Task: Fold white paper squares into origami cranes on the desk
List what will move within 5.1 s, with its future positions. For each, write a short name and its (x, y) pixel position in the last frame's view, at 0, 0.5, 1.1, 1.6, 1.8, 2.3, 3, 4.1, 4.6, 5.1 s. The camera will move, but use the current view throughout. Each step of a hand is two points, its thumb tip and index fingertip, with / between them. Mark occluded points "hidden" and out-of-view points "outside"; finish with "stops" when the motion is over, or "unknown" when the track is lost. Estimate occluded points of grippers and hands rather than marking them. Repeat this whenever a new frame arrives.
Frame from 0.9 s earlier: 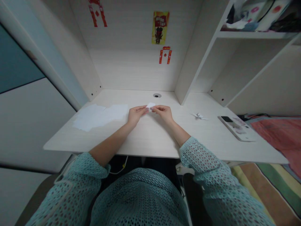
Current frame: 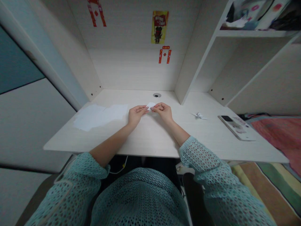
left hand: (148, 108)/(147, 107) (150, 112)/(148, 108) (151, 113)/(150, 109) (150, 112)/(149, 107) (150, 112)/(148, 107) (151, 112)/(150, 114) (152, 112)/(150, 116) (150, 109)/(150, 111) stops
right hand: (152, 108)/(155, 108) (151, 109)/(159, 110) (152, 109)/(158, 109) (151, 109)/(154, 105) (152, 108)/(152, 104) (150, 109)/(157, 115) (151, 110)/(152, 105) stops

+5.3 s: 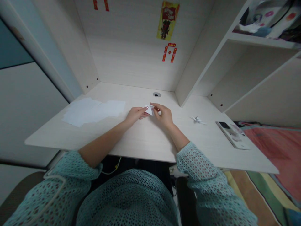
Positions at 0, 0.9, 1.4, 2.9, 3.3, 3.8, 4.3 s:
left hand: (149, 107)/(149, 113) (147, 106)/(147, 110) (147, 107)/(146, 110) (150, 114)/(151, 103) (148, 115)/(151, 104) (153, 118)/(154, 109) (151, 121)/(155, 115)
right hand: (154, 110)/(151, 105) (150, 112)/(149, 111) (151, 110)/(153, 112) (152, 109)/(153, 111) (155, 106)/(155, 112) (152, 111)/(153, 104) (153, 112)/(151, 111)

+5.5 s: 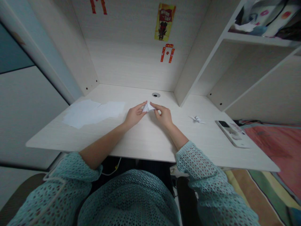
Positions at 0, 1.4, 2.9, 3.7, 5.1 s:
right hand: (156, 111)/(150, 104) (151, 110)/(150, 104) (151, 111)/(147, 105) (147, 114)/(148, 104) (149, 111)/(152, 102)

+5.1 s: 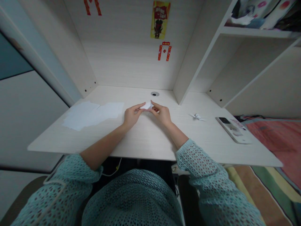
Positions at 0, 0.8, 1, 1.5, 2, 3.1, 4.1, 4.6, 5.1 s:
partly folded white origami paper: (147, 105) (150, 107) (150, 108) (151, 107) (149, 107) (149, 112) stops
left hand: (145, 109)/(145, 103) (149, 114)/(150, 107) (148, 113)/(149, 107) (147, 113)/(149, 108) (146, 112)/(149, 107) (147, 111)/(149, 111) stops
right hand: (148, 110)/(150, 102) (152, 110)/(152, 107) (152, 110)/(152, 107) (152, 111)/(152, 108) (151, 110)/(149, 101) (152, 109)/(148, 106) (150, 110)/(147, 107) stops

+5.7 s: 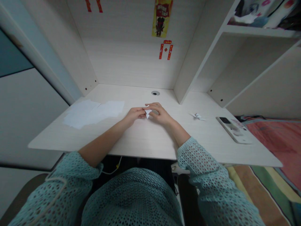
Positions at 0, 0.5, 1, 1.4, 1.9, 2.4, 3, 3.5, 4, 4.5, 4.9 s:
left hand: (148, 111)/(149, 111) (147, 110)/(148, 109) (149, 112)/(148, 111) (146, 108)/(146, 110) (147, 109)/(147, 111) (148, 111)/(147, 114) (147, 110)/(146, 112) (146, 107)/(145, 111) (146, 107)/(145, 110) (147, 107)/(146, 109) (144, 106)/(145, 107)
right hand: (149, 114)/(144, 109) (149, 111)/(148, 107) (149, 110)/(149, 109) (149, 109)/(149, 109) (149, 107)/(149, 111) stops

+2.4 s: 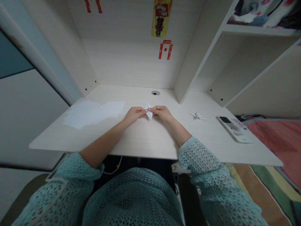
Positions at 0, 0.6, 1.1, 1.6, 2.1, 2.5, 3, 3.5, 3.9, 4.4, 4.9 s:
partly folded white origami paper: (149, 112) (149, 112) (148, 111) (147, 111) (145, 110) (146, 110) (144, 109) (147, 103) (143, 104) (144, 105) (145, 106)
left hand: (149, 111)/(147, 114) (148, 110)/(146, 112) (147, 107)/(145, 111) (147, 107)/(146, 110) (147, 107)/(146, 108) (144, 106)/(146, 107) (140, 102)/(146, 106) (140, 100)/(146, 105) (144, 104)/(145, 108) stops

